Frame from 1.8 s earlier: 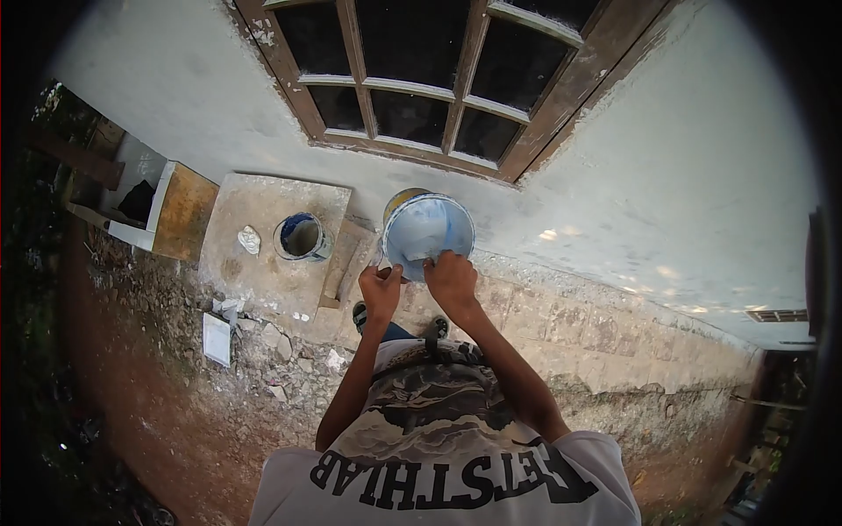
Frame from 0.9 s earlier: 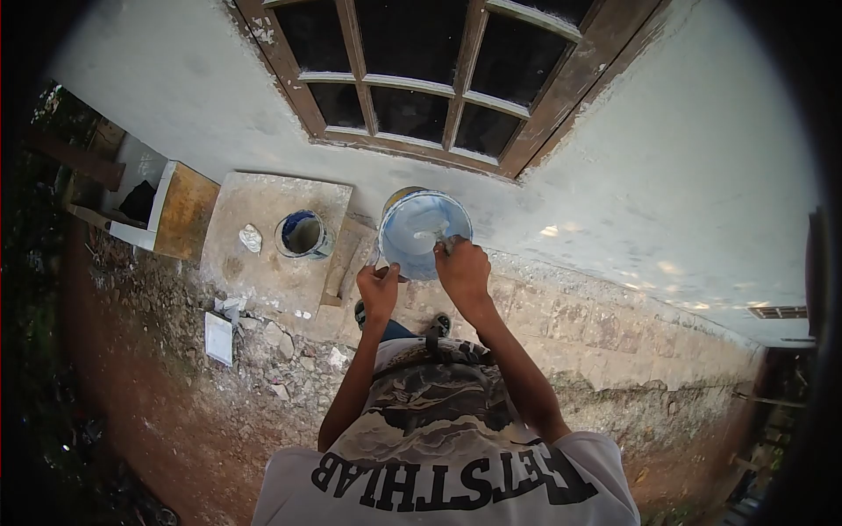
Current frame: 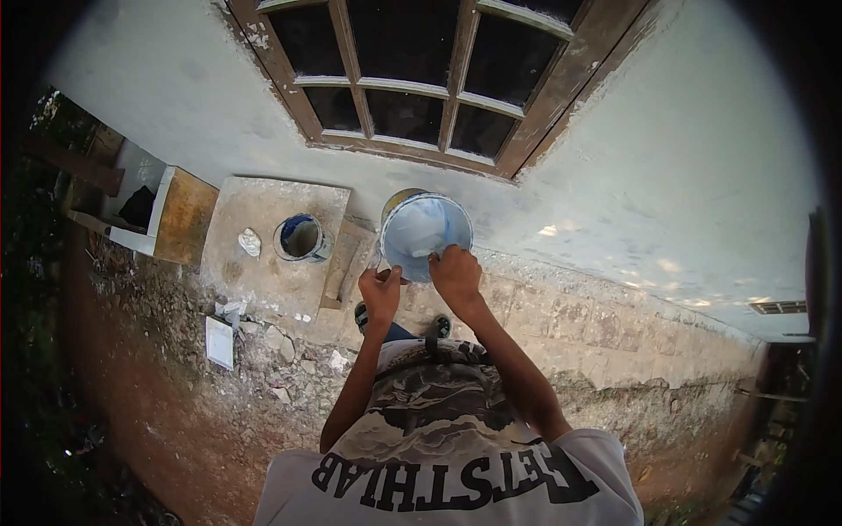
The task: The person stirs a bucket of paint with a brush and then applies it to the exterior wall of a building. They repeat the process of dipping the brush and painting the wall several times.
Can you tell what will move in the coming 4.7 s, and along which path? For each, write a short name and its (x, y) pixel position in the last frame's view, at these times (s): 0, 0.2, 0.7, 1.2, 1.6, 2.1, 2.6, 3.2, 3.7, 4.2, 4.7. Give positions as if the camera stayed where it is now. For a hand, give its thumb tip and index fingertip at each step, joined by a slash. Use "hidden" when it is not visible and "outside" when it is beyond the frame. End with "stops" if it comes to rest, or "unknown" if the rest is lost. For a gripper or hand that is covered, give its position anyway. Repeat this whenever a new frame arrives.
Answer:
wide paint-covered brush: (433, 246) (444, 234) (445, 236) (434, 237) (421, 242) (419, 236) (420, 238) (438, 235) (436, 236) (437, 231) (433, 230)
right hand: (435, 255)/(447, 262) (440, 241)/(452, 248) (440, 243)/(452, 252) (432, 247)/(445, 254) (420, 250)/(432, 254) (418, 245)/(431, 248) (420, 247)/(433, 251) (432, 247)/(445, 252) (430, 248)/(440, 254) (430, 240)/(441, 249) (426, 240)/(438, 245)

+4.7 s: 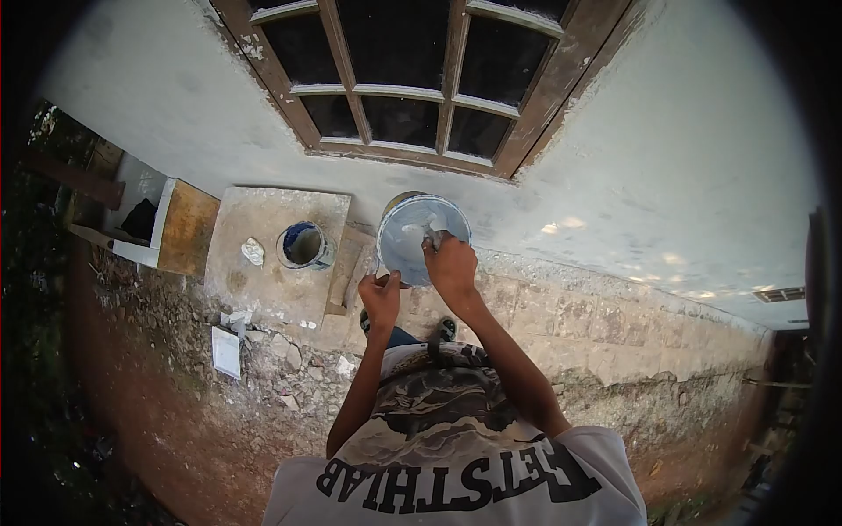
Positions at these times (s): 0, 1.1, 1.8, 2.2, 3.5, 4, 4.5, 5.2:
wide paint-covered brush: (433, 233) (427, 253) (424, 243) (418, 231) (434, 235) (444, 251) (415, 251) (459, 264)
right hand: (426, 243)/(439, 247) (425, 258)/(438, 262) (424, 253)/(436, 256) (415, 242)/(427, 242) (429, 245)/(441, 247) (447, 257)/(454, 269) (415, 256)/(427, 254) (487, 280)/(477, 299)

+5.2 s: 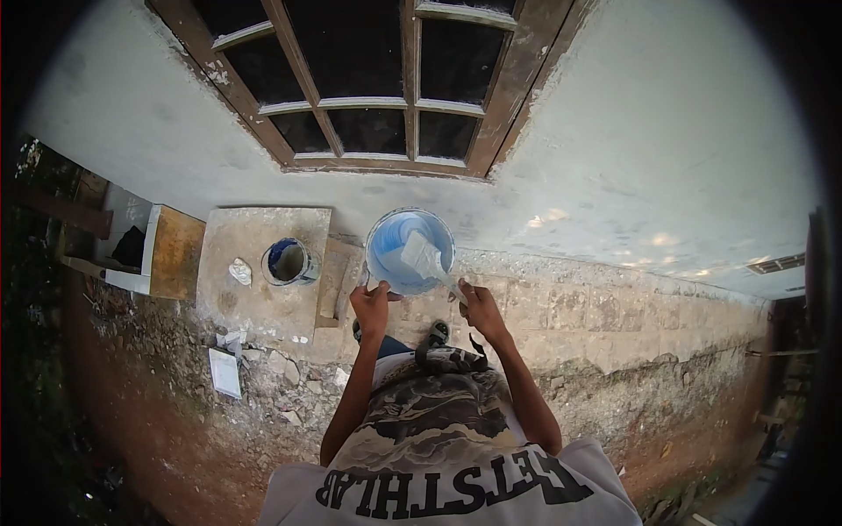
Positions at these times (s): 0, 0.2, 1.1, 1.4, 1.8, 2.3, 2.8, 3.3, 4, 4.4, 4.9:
light blue paint bucket with yellow label: (409, 252) (419, 254) (462, 266) (451, 264) (441, 259) (457, 264) (533, 271) (609, 306) (641, 307) (669, 293) (691, 297)
wide paint-covered brush: (434, 268) (450, 271) (481, 287) (469, 283) (462, 282) (475, 292) (544, 295) (629, 319) (648, 317) (670, 307) (689, 312)
left hand: (385, 282)/(384, 289) (393, 282)/(392, 288) (430, 283)/(425, 263) (417, 277)/(414, 260) (405, 270)/(405, 250) (421, 271)/(424, 261) (503, 275)/(501, 272) (588, 305)/(582, 307) (628, 303)/(621, 304) (660, 282)/(655, 284) (685, 287)/(681, 287)
right hand: (463, 282)/(455, 301) (480, 291)/(467, 309) (503, 313)/(488, 330) (489, 309)/(472, 325) (461, 327)/(467, 325) (472, 335)/(479, 335) (544, 328)/(539, 333) (634, 343)/(621, 351) (644, 345)/(647, 340) (665, 332)/(672, 327) (684, 334)/(689, 331)

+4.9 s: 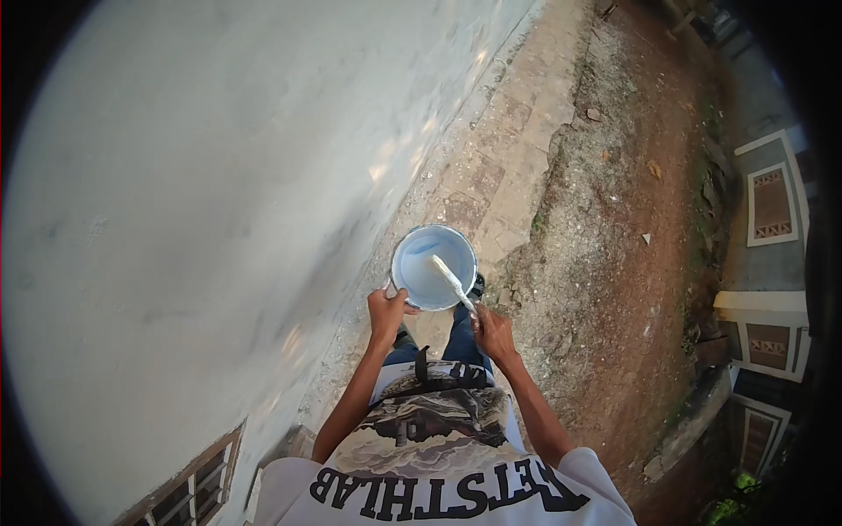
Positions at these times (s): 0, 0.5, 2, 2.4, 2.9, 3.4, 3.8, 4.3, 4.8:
light blue paint bucket with yellow label: (433, 267) (507, 185) (540, 65) (551, 47) (559, 41) (542, 36) (527, 39) (513, 68) (493, 113)
wide paint-covered brush: (454, 283) (526, 194) (543, 59) (556, 38) (565, 31) (558, 23) (551, 19) (535, 47) (503, 88)
left hand: (404, 292)/(406, 286) (488, 206)/(484, 209) (524, 68)/(520, 73) (541, 51)/(540, 54) (553, 44)/(550, 48) (534, 37)/(532, 40) (516, 37)/(513, 40) (506, 67)/(505, 70) (486, 111)/(485, 113)
right hand: (475, 319)/(479, 305) (551, 219)/(547, 216) (549, 60)/(547, 68) (571, 45)/(568, 49) (577, 35)/(575, 40) (572, 30)/(572, 32) (564, 26)/(562, 28) (545, 51)/(543, 53) (508, 91)/(507, 95)

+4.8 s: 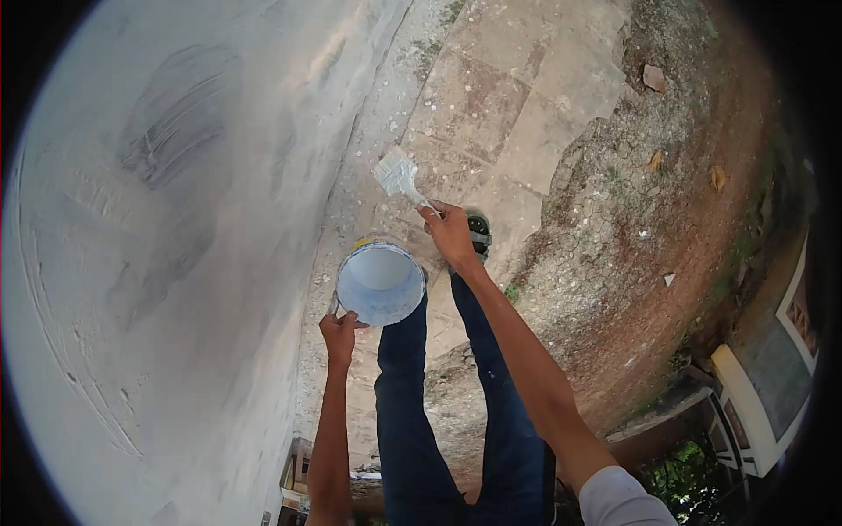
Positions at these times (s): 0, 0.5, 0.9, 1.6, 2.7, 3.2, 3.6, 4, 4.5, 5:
light blue paint bucket with yellow label: (380, 281) (379, 251) (377, 249) (376, 244) (371, 249) (375, 244) (379, 245) (376, 244) (398, 230) (440, 236)
wide paint-covered brush: (408, 187) (384, 163) (341, 167) (350, 171) (341, 161) (323, 177) (323, 175) (388, 200) (422, 235) (442, 223)
left hand: (354, 312)/(352, 313) (356, 276)/(354, 273) (355, 274)/(352, 267) (351, 264)/(350, 266) (345, 271)/(345, 271) (350, 267)/(344, 261) (352, 269)/(344, 268) (352, 266)/(350, 264) (371, 258)/(365, 263) (409, 265)/(406, 272)
right hand: (421, 208)/(420, 217) (375, 167)/(381, 168) (342, 189)/(348, 196) (349, 191)/(354, 200) (344, 182)/(350, 191) (322, 204)/(328, 207) (320, 199)/(326, 204) (411, 219)/(410, 224) (445, 269)/(443, 248) (446, 245)/(449, 236)

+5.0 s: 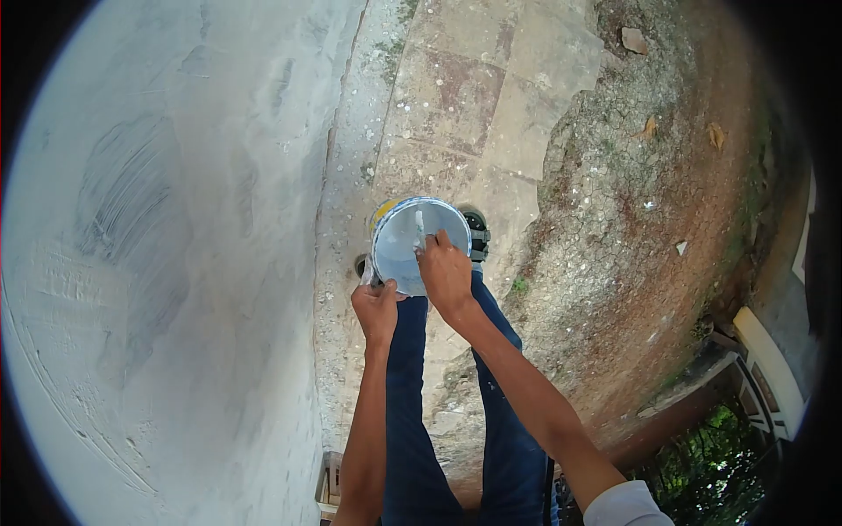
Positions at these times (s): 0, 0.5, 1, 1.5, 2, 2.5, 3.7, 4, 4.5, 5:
light blue paint bucket with yellow label: (421, 246) (438, 240) (447, 220) (431, 203) (377, 221) (357, 234) (364, 229) (363, 226) (380, 200) (415, 183)
wide paint-covered brush: (420, 233) (421, 244) (436, 225) (433, 209) (390, 133) (310, 137) (313, 125) (318, 106) (402, 174) (386, 192)
left hand: (393, 281)/(391, 288) (407, 275)/(405, 270) (413, 260)/(413, 264) (399, 249)/(395, 248) (351, 256)/(353, 253) (338, 264)/(337, 265) (345, 260)/(343, 254) (343, 257)/(342, 255) (357, 232)/(356, 232) (380, 213)/(380, 217)
right hand: (427, 256)/(430, 245) (428, 255)/(430, 246) (461, 238)/(459, 232) (479, 227)/(466, 218) (428, 162)/(420, 153) (312, 153)/(317, 154) (320, 145)/(329, 149) (319, 119)/(328, 126) (429, 189)/(432, 182) (395, 206)/(404, 204)

